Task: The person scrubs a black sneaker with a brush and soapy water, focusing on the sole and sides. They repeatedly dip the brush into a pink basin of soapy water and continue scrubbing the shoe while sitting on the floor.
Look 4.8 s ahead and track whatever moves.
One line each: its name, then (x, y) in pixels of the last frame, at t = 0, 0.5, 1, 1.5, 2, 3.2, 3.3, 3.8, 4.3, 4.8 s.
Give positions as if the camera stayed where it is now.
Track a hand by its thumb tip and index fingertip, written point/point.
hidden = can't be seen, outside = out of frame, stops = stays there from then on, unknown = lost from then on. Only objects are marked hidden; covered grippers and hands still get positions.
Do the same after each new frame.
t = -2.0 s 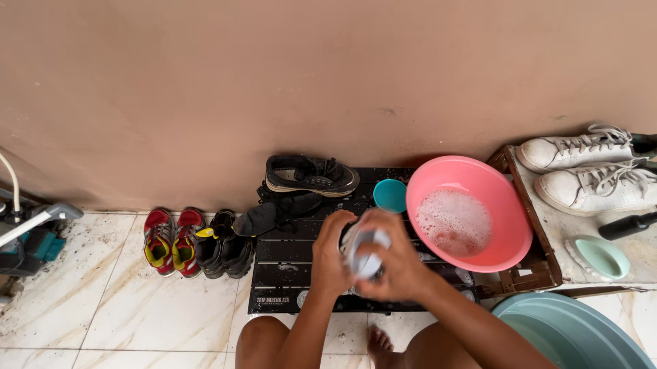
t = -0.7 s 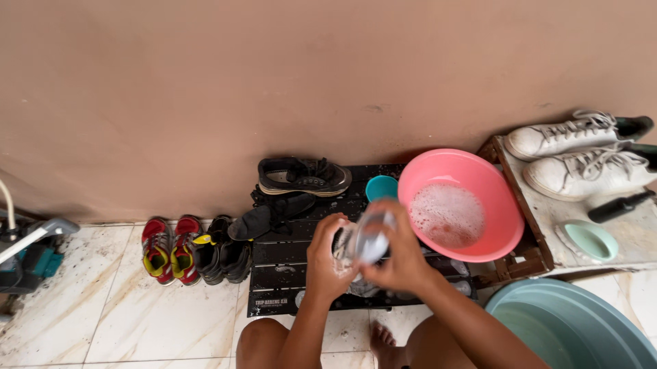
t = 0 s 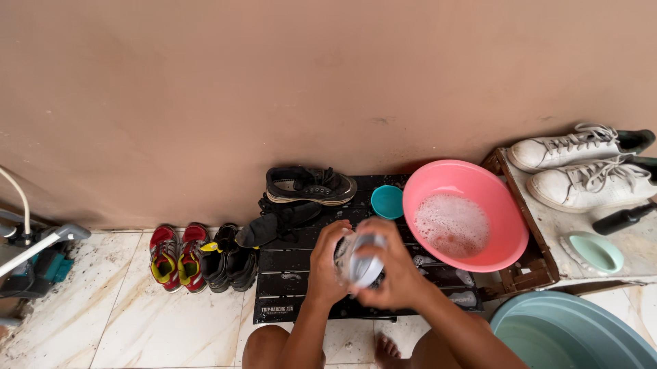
soapy black sneaker: (345, 256) (342, 258) (338, 256) (339, 265) (339, 265) (344, 279) (335, 288) (340, 273) (330, 271) (327, 271)
pale blue-gray scrub brush: (364, 260) (355, 261) (353, 257) (356, 262) (361, 256) (366, 245) (349, 266) (371, 248) (358, 258) (353, 268)
left hand: (360, 255)/(351, 233) (362, 264)/(352, 231) (356, 265)/(345, 230) (354, 270)/(339, 234) (360, 272)/(343, 238) (361, 290)/(343, 255) (354, 294)/(340, 253) (359, 296)/(330, 248) (351, 293)/(320, 244) (353, 292)/(321, 244)
right hand: (351, 286)/(355, 255) (342, 288)/(346, 255) (343, 287)/(346, 243) (346, 290)/(348, 249) (346, 272)/(357, 242) (355, 248)/(369, 229) (337, 286)/(345, 242) (360, 252)/(372, 239) (345, 275)/(356, 252) (338, 291)/(349, 266)

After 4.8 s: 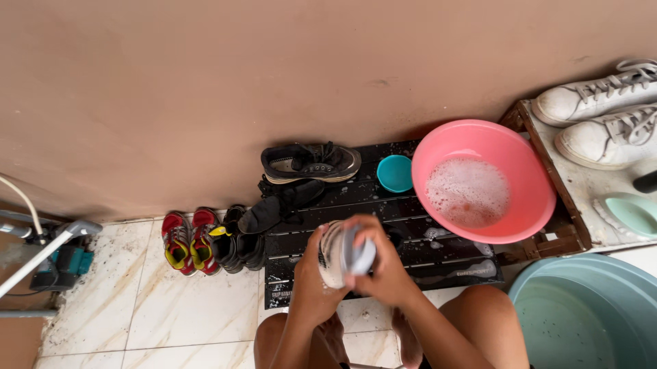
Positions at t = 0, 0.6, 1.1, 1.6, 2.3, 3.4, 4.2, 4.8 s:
soapy black sneaker: (332, 254) (344, 267) (349, 267) (348, 255) (359, 231) (368, 231) (378, 231) (381, 222)
pale blue-gray scrub brush: (358, 251) (365, 237) (375, 229) (376, 219) (483, 184) (382, 244) (350, 226) (350, 257)
left hand: (361, 276)/(323, 225) (360, 285)/(339, 231) (366, 290)/(341, 238) (366, 279)/(331, 231) (360, 269)/(325, 239) (365, 274)/(330, 244) (367, 279)/(336, 249) (367, 279)/(338, 248)
right hand: (343, 277)/(354, 249) (354, 255)/(359, 227) (362, 239)/(370, 225) (364, 220)/(379, 209) (465, 180)/(486, 180) (371, 259)/(377, 232) (350, 242)/(347, 227) (350, 272)/(349, 263)

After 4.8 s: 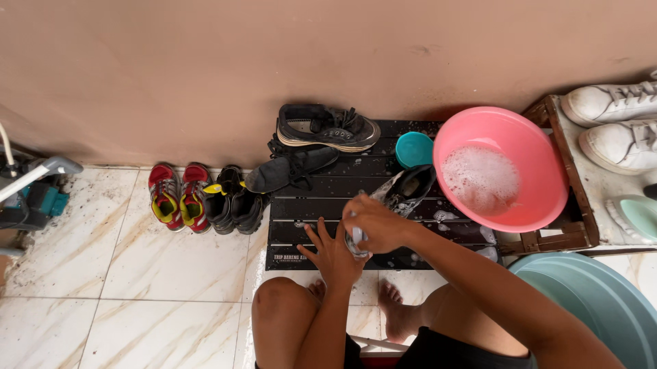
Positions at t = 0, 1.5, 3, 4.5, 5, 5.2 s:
soapy black sneaker: (390, 202) (379, 216) (353, 217) (360, 212) stops
pale blue-gray scrub brush: (357, 232) (431, 206) (373, 206) (377, 222) (474, 187) (409, 197)
left hand: (368, 256)/(343, 222) (368, 204)/(363, 199) (346, 226)/(336, 214) (348, 247)/(347, 213) (347, 241)/(351, 205) (347, 245)/(349, 204)
right hand: (354, 246)/(355, 238) (426, 200)/(431, 194) (363, 220)/(368, 207) (366, 240)/(370, 227) (461, 188)/(469, 183) (397, 207)/(405, 191)

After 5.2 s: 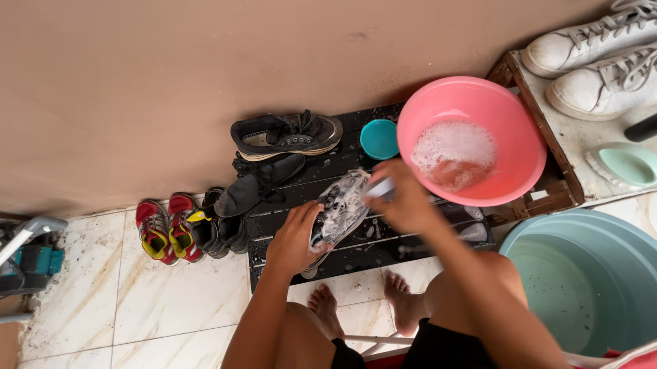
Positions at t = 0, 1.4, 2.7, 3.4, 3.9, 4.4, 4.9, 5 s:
pale blue-gray scrub brush: (379, 189) (343, 227) (367, 199) (355, 202) (345, 200) (352, 199) (352, 223) (361, 202)
left hand: (329, 250)/(322, 208) (330, 256)/(322, 206) (335, 236)/(317, 221) (321, 229)/(316, 214) (319, 232)/(321, 214) (333, 257)/(322, 214) (324, 252)/(319, 212) (325, 255)/(319, 212)
right hand: (369, 202)/(373, 184) (332, 243)/(339, 233) (358, 204)/(365, 197) (349, 212)/(353, 202) (339, 212)/(343, 201) (348, 209)/(352, 200) (342, 237)/(347, 230) (354, 211)/(361, 204)

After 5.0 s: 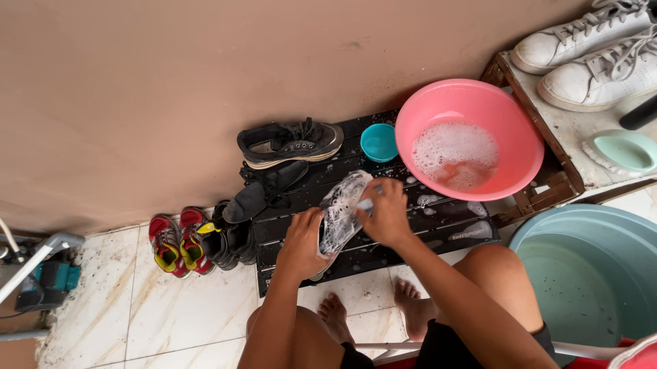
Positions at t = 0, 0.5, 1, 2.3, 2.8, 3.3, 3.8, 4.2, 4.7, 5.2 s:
soapy black sneaker: (339, 218) (339, 220) (336, 221) (341, 217) (337, 217) (341, 214) (346, 229) (343, 230) (353, 217) (346, 224)
pale blue-gray scrub brush: (364, 204) (364, 204) (347, 213) (345, 245) (342, 229) (362, 213) (384, 188) (362, 216) (343, 262) (356, 211)
left hand: (330, 257)/(324, 215) (331, 255)/(326, 213) (332, 258)/(326, 219) (313, 228)/(320, 218) (315, 228)/(325, 214) (337, 250)/(325, 219) (323, 237)/(321, 231) (324, 233)/(317, 227) (323, 233)/(322, 226) (323, 230)/(325, 231)
right hand: (358, 213)/(364, 206) (358, 214)/(361, 205) (340, 225)/(344, 214) (337, 263)/(344, 249) (334, 242)/(341, 231) (353, 223)/(359, 213) (370, 191)/(385, 168) (354, 230)/(354, 212) (336, 284)/(333, 268) (347, 224)/(356, 211)

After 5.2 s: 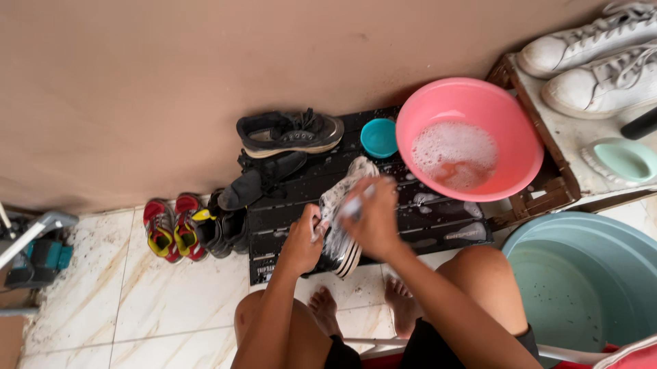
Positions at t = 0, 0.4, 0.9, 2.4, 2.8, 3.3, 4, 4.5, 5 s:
soapy black sneaker: (342, 216) (348, 204) (343, 217) (352, 221) (333, 202) stops
pale blue-gray scrub brush: (353, 204) (330, 254) (363, 187) (380, 196) (362, 205) (351, 209) (352, 223) (354, 232) (359, 234)
left hand: (318, 220)/(321, 222) (318, 223)/(318, 219) (318, 220)/(321, 219) (323, 232)/(325, 213) (345, 243)/(336, 236) (327, 240)/(330, 233) (328, 245)/(330, 234) (326, 246)/(327, 233) (332, 261)/(326, 239)
right hand: (343, 216)/(353, 204) (323, 276)/(322, 261) (353, 200)/(360, 187) (366, 206)/(377, 194) (350, 217)/(360, 204) (341, 220)/(350, 210) (342, 237)/(351, 224) (342, 248)/(350, 235) (352, 255)/(357, 238)

